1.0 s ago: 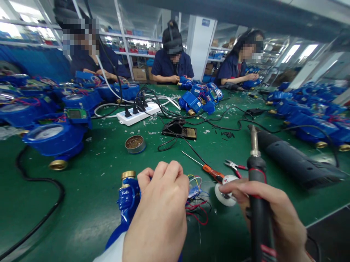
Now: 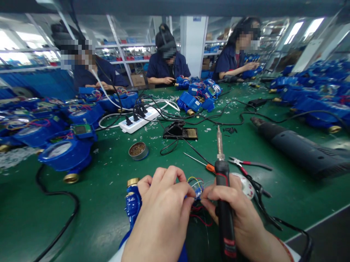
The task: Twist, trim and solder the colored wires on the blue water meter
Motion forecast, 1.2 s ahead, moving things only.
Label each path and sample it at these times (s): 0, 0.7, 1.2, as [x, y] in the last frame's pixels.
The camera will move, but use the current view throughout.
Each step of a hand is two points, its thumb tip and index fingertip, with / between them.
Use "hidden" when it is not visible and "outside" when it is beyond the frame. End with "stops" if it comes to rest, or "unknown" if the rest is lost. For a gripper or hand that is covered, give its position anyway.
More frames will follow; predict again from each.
left hand: [183, 193]/[195, 203] [181, 194]/[193, 201] [183, 190]/[192, 196]
right hand: [210, 197]/[208, 200] [212, 193]/[209, 198] [208, 191]/[205, 194]

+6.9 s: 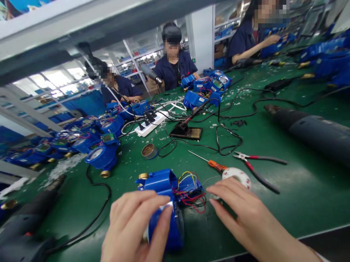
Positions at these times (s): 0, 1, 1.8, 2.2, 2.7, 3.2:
left hand: [159, 206]/[165, 195] [172, 189]/[178, 191] [178, 188]/[185, 192] [186, 191]/[183, 197] [196, 192]/[194, 193] [178, 191]/[185, 192]
right hand: [215, 199]/[206, 194] [196, 191]/[192, 195] [199, 189]/[194, 191] [203, 193]/[196, 191] [203, 193]/[196, 192] [207, 194]/[201, 185]

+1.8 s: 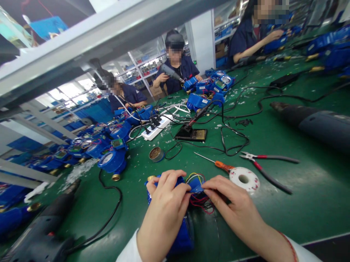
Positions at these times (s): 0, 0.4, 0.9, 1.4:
left hand: [186, 190]/[193, 193] [194, 192]/[191, 198] [204, 193]/[201, 193] [185, 192]/[193, 193]
right hand: [207, 190]/[202, 192] [211, 193]/[204, 192] [210, 194]/[203, 193] [215, 195]/[208, 186]

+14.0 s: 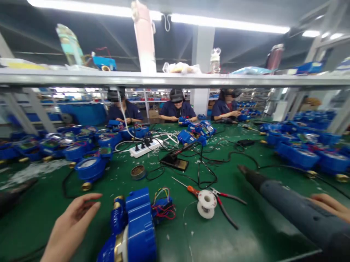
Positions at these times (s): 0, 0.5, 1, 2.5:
blue water meter with colored wires: [134, 227] [136, 242] stops
left hand: [99, 202]/[99, 198] [152, 202]/[154, 203] [155, 201]/[159, 200] [157, 199]/[162, 205]

